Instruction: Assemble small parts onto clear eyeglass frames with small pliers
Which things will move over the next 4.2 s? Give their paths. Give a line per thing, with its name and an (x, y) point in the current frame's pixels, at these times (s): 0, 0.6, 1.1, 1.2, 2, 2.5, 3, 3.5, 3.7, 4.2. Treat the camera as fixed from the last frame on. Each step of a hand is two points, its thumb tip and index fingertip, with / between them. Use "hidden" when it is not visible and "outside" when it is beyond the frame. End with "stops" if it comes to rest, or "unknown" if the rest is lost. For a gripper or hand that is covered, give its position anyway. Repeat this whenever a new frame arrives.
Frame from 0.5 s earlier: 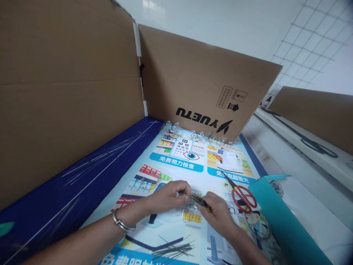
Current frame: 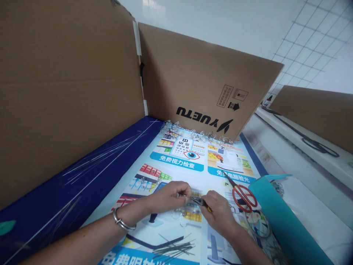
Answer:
small pliers with yellow and black handles: (202, 202) (201, 203) (202, 203) (202, 203) (202, 203) (207, 196) (211, 192) (212, 194) (214, 193) (217, 191)
clear eyeglass frame: (185, 205) (185, 205) (186, 206) (185, 206) (185, 206) (189, 195) (190, 189) (196, 196) (199, 196) (202, 201)
left hand: (186, 199)/(188, 201) (185, 200)/(186, 202) (186, 201)/(187, 203) (186, 200)/(187, 203) (187, 201)/(188, 202) (190, 188)/(189, 189) (187, 177)/(187, 180) (192, 185)/(192, 190) (194, 186)/(195, 187) (197, 186)/(197, 190)
right hand: (204, 205)/(202, 204) (203, 207)/(202, 205) (203, 206)/(203, 207) (203, 207)/(203, 208) (203, 207)/(205, 209) (206, 199)/(210, 204) (209, 195)/(212, 204) (208, 198)/(208, 204) (209, 197)/(209, 201) (212, 194)/(210, 199)

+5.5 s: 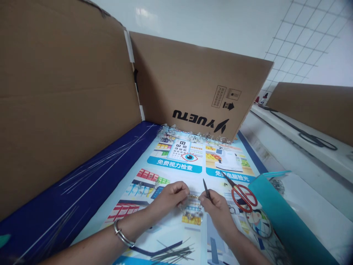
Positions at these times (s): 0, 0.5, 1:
left hand: (190, 191)/(188, 197) (186, 184)/(185, 190) (189, 188)/(188, 195)

